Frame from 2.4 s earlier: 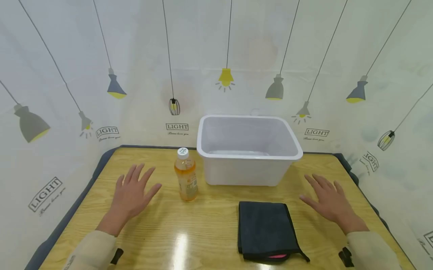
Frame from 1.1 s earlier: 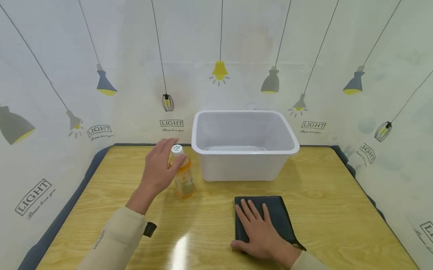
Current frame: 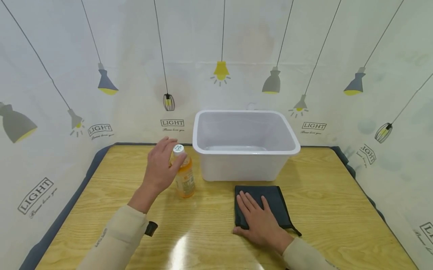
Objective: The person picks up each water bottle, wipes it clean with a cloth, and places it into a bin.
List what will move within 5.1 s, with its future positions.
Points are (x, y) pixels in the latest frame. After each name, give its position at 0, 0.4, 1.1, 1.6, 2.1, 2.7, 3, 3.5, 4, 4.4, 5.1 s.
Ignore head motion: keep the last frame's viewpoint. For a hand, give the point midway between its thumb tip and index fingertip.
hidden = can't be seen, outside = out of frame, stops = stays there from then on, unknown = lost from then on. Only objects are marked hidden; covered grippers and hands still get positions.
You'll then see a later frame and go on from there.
orange-labeled plastic bottle with white cap: (184, 174) (189, 178) (194, 181) (195, 182) (206, 186) (214, 191) (213, 190) (207, 192) stops
dark gray folded cloth: (262, 208) (262, 208) (262, 208) (261, 204) (247, 195) (230, 188) (225, 186) (226, 189) (216, 185) (220, 193) (234, 199)
left hand: (185, 148) (191, 155) (198, 158) (199, 160) (208, 164) (219, 166) (219, 166) (211, 161) (209, 167) stops
right hand: (234, 208) (236, 206) (238, 211) (238, 203) (240, 189) (225, 173) (221, 173) (224, 174) (214, 175) (219, 192) (218, 198)

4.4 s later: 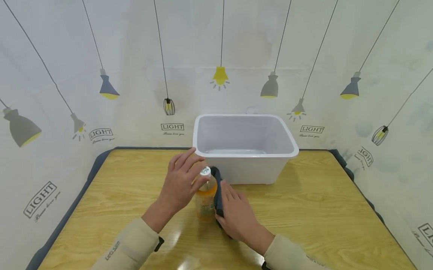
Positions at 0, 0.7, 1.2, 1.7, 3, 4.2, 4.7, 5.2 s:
dark gray folded cloth: (219, 195) (233, 201) (222, 190) (215, 189) (226, 203) (217, 190) (226, 200) (229, 198)
right hand: (218, 194) (218, 200) (217, 180) (216, 182) (216, 191) (218, 184) (219, 208) (225, 200)

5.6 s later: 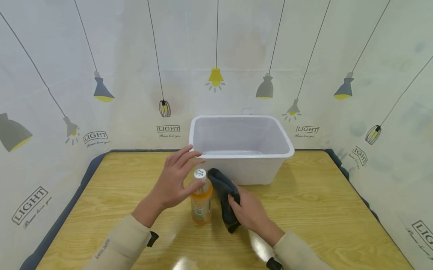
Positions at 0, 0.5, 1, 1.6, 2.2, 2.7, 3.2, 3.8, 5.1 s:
dark gray folded cloth: (226, 198) (227, 191) (221, 190) (218, 193) (227, 202) (224, 202) (218, 193) (213, 191) (226, 207)
right hand: (228, 187) (227, 183) (217, 176) (218, 188) (215, 210) (215, 194) (217, 182) (213, 184) (215, 203)

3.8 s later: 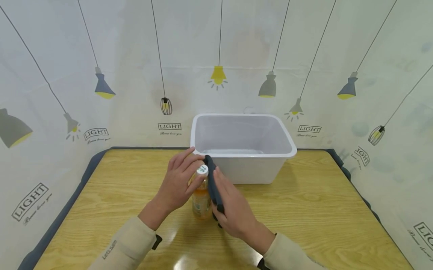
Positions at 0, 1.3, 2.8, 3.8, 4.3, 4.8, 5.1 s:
dark gray folded cloth: (215, 190) (227, 206) (226, 206) (227, 203) (225, 198) (223, 191) (216, 189)
right hand: (215, 183) (216, 202) (215, 206) (224, 193) (228, 183) (223, 178) (215, 179)

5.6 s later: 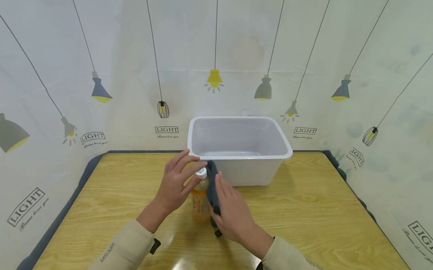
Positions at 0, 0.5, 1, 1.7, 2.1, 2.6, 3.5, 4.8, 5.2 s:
dark gray folded cloth: (214, 194) (225, 205) (227, 208) (219, 194) (215, 190) (218, 206) (228, 204) (217, 198) (224, 205)
right hand: (214, 188) (212, 210) (213, 202) (218, 181) (213, 185) (215, 199) (215, 204) (216, 194) (214, 210)

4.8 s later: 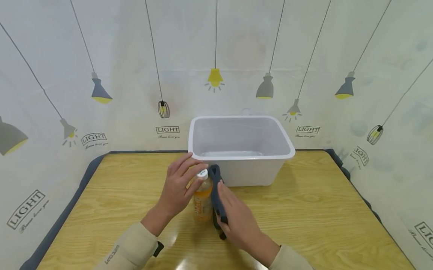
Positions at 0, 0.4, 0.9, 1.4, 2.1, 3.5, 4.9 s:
dark gray folded cloth: (218, 199) (226, 206) (230, 203) (228, 204) (225, 200) (219, 205) (222, 200)
right hand: (217, 195) (216, 210) (217, 211) (226, 195) (227, 187) (218, 200) (220, 184)

